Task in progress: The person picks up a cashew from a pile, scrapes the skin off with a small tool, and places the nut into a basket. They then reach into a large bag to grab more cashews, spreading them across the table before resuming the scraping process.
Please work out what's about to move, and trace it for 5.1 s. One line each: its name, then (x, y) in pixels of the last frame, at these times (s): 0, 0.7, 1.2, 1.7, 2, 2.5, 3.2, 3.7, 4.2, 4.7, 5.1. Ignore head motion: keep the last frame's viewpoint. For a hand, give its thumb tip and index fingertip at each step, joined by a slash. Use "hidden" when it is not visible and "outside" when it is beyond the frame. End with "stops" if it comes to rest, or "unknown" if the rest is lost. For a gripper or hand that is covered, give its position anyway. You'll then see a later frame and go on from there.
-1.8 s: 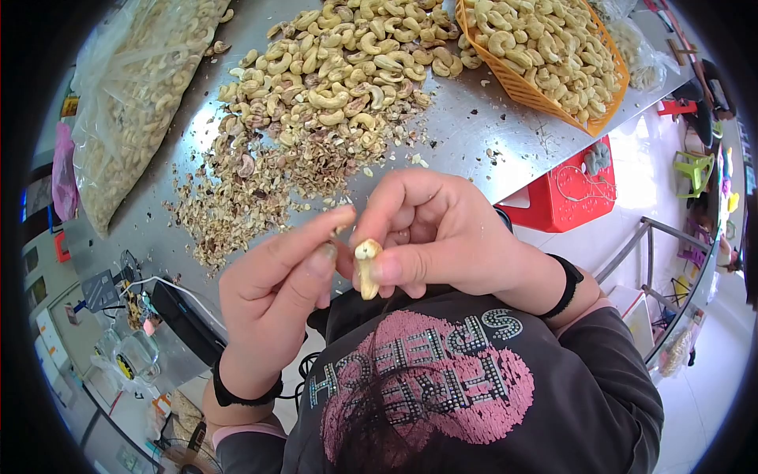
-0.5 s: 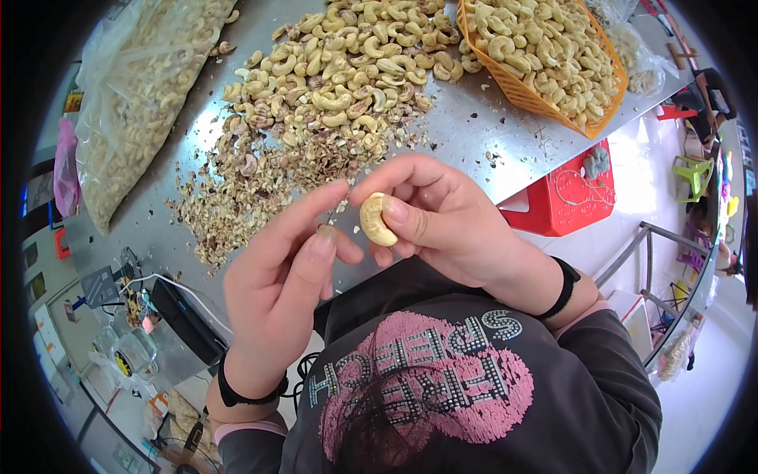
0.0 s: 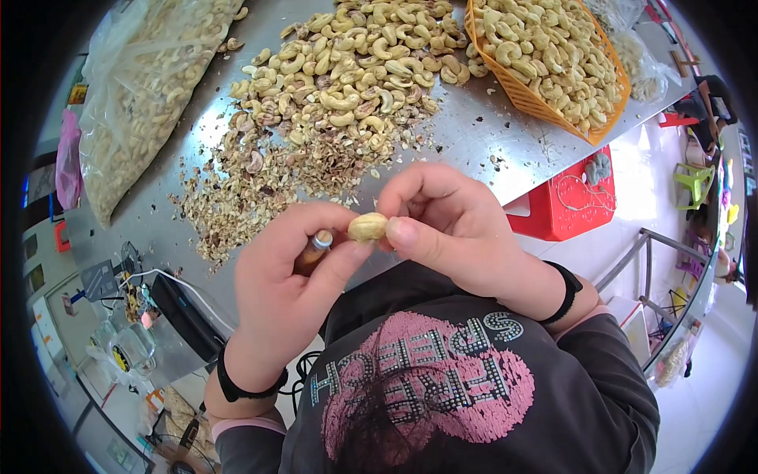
small wooden-handled knife: (317, 244) (314, 240) (285, 236) (239, 126) (294, 93) (343, 60) (358, 152) (379, 202) (368, 194) (322, 107) (329, 107)
cashew nut: (367, 226) (432, 142) hidden hidden hidden hidden hidden hidden hidden hidden hidden
cashew nut: hidden hidden hidden hidden hidden hidden (402, 147) (419, 188) (418, 203) (435, 205) (452, 201)
left hand: (356, 245)/(348, 222) (304, 205)/(341, 183) (277, 193)/(307, 173) (260, 124)/(265, 115) (317, 97)/(313, 89) (347, 69)/(348, 50) (375, 158)/(392, 123) (395, 220)/(408, 144) (355, 188)/(388, 166) (337, 118)/(332, 95) (344, 119)/(330, 108)
right hand: (392, 232)/(376, 212) (457, 169)/(444, 146) (578, 63)/(581, 58) (568, 101)/(566, 87) (555, 115)/(553, 102) (540, 121)/(538, 109) (452, 170)/(434, 151) (433, 218)/(427, 185) (435, 236)/(427, 203) (448, 221)/(434, 197) (429, 213)/(424, 218)

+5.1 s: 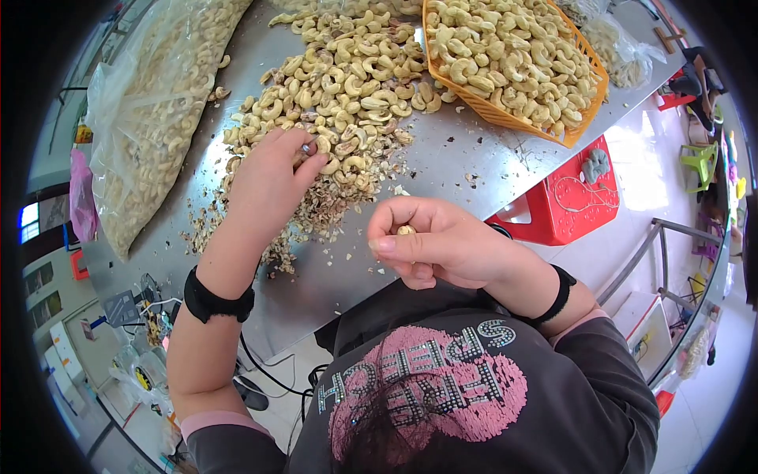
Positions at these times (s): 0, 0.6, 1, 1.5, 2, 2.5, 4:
small wooden-handled knife: (304, 150) (325, 239) (326, 243) (333, 230) (297, 224) (302, 232) (340, 253)
cashew nut: (405, 231) (393, 228) (418, 218) (416, 224) (411, 229) (418, 225) (423, 241)
cashew nut: hidden (352, 226) (365, 217) (364, 225) (346, 228) (370, 234) (375, 248)
left hand: (319, 160)/(306, 150) (343, 249)/(332, 231) (325, 249)/(336, 199) (325, 242)/(352, 205) (324, 233)/(331, 204) (338, 252)/(338, 215) (341, 270)/(354, 225)
right hand: (382, 245)/(382, 249) (358, 232)/(354, 233) (382, 232)/(366, 205) (379, 245)/(369, 212) (369, 256)/(365, 217) (372, 265)/(381, 226) (369, 289)/(392, 248)

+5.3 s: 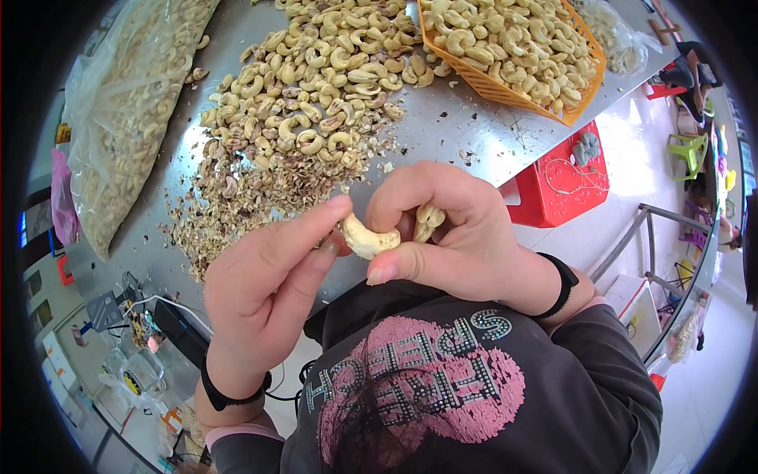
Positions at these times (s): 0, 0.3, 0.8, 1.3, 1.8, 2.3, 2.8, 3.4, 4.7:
small wooden-handled knife: (323, 242) (333, 250) (329, 256) (321, 235) (324, 244) (327, 251) (318, 232) (326, 230) (269, 125)
cashew nut: (367, 239) (371, 235) (368, 237) (365, 240) (363, 232) (360, 225) (360, 227) (362, 230) hidden
left hand: (330, 262)/(336, 201) (337, 261)/(348, 203) (333, 268)/(345, 199) (314, 258)/(338, 205) (321, 256)/(340, 207) (343, 264)/(338, 192) (324, 255)/(333, 201) (324, 247)/(347, 201) (284, 143)/(270, 127)
right hand: (372, 281)/(385, 233) (370, 276)/(383, 225) (374, 273)/(385, 223) (374, 265)/(383, 231) (374, 251)/(381, 221) (372, 251)/(375, 217) (368, 255)/(372, 217) (370, 249)/(379, 223) (385, 206)/(372, 211)

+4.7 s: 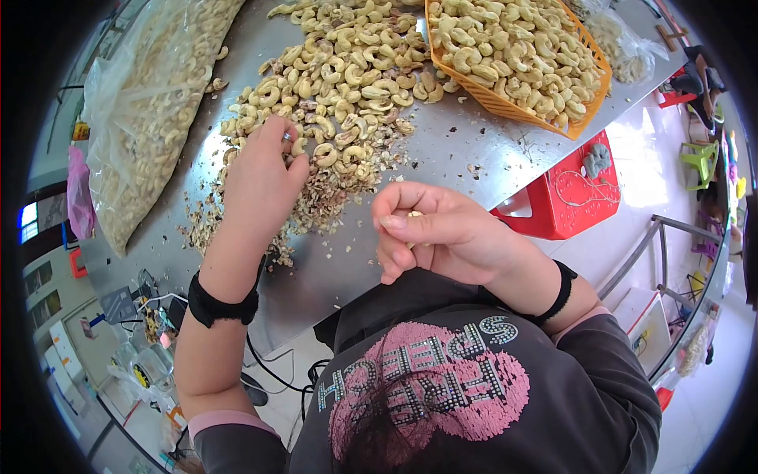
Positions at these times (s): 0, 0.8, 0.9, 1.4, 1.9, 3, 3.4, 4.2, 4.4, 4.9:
small wooden-handled knife: (287, 137) (283, 218) (287, 221) (336, 245) (319, 223) (324, 256) (338, 257) (291, 234) (282, 239) (294, 253)
cashew nut: hidden (407, 228) (409, 228) (412, 222) (411, 234) (424, 231) (425, 232) (415, 224) (415, 211) (435, 195)
cashew nut: hidden (395, 239) (398, 239) (400, 241) (402, 243) (412, 243) (413, 243) (413, 231) (413, 227) (431, 210)
cashew nut: hidden (336, 230) (341, 232) (356, 220) (353, 238) (362, 236) (367, 238) (341, 236) (334, 232) (410, 207)
left hand: (301, 155)/(288, 140) (328, 236)/(315, 198) (331, 239)/(316, 204) (324, 249)/(342, 192) (316, 238)/(342, 203) (331, 262)/(335, 199) (340, 265)/(346, 207) (318, 247)/(323, 225) (317, 247)/(312, 220) (330, 255)/(336, 223)
right hand: (392, 218)/(380, 222) (358, 257)/(355, 232) (359, 255)/(357, 230) (378, 217)/(361, 237) (366, 250)/(358, 246) (369, 262)/(370, 233) (366, 267)/(371, 234) (377, 235)/(358, 220) (423, 148)/(355, 191) (437, 135)/(375, 160)

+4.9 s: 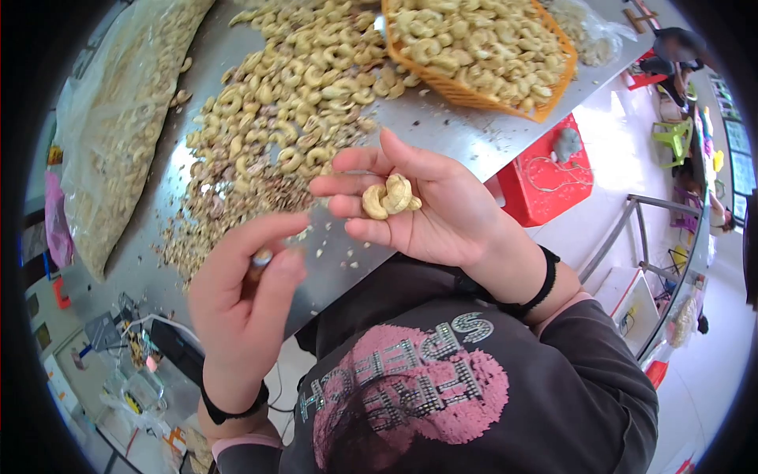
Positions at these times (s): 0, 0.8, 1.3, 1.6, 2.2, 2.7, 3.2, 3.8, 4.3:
small wooden-handled knife: (259, 260) (231, 257) (175, 192) (169, 156) (211, 93) (193, 118) (290, 227) (302, 252) (319, 258)
cashew nut with dark blemish: hidden hidden hidden hidden hidden hidden (327, 221) (339, 212) (344, 218)
left hand: (296, 258)/(299, 225) (255, 248)/(260, 225) (191, 187)/(194, 180) (187, 152)/(183, 146) (226, 94)/(220, 93) (217, 121)/(211, 112) (311, 241)/(319, 209) (311, 266)/(300, 197) (332, 269)/(317, 199)
right hand: (397, 127)/(335, 158) (598, 41)/(581, 27) (598, 76)/(587, 65) (599, 86)/(585, 71) (577, 89)/(562, 76) (545, 96)/(530, 85) (342, 231)/(324, 208) (357, 243)/(325, 177) (358, 258)/(329, 179)

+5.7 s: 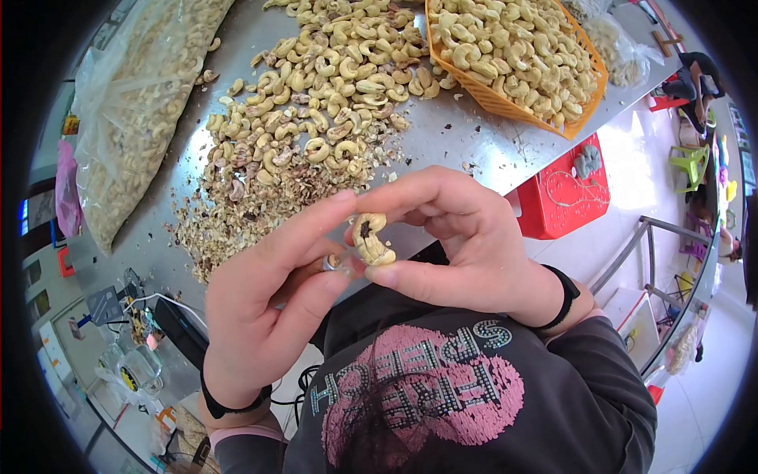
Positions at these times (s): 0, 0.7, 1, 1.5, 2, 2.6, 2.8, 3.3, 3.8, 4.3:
small wooden-handled knife: (330, 263) (332, 268) (333, 270) (337, 281) (333, 287) (329, 293) (334, 286) (324, 274) (334, 290) (320, 284)
cashew nut with dark blemish: (370, 241) (370, 256) (370, 256) (363, 280) (366, 270) (365, 284) (363, 282) (369, 273) (365, 286) (361, 275)
left hand: (336, 277)/(342, 201) (333, 270)/(352, 220) (341, 286)/(347, 210) (331, 292)/(350, 240) (327, 278)/(334, 225) (331, 308)/(349, 242) (332, 296)/(354, 242) (331, 289)/(345, 226) (333, 298)/(355, 245) (331, 298)/(335, 228)
right hand: (388, 276)/(365, 203) (385, 286)/(364, 221) (387, 281)/(371, 227) (380, 299)/(366, 262) (385, 297)/(359, 244) (386, 306)/(366, 267) (383, 303)/(364, 266) (387, 303)/(358, 251) (383, 305)/(365, 268) (381, 309)/(347, 251)

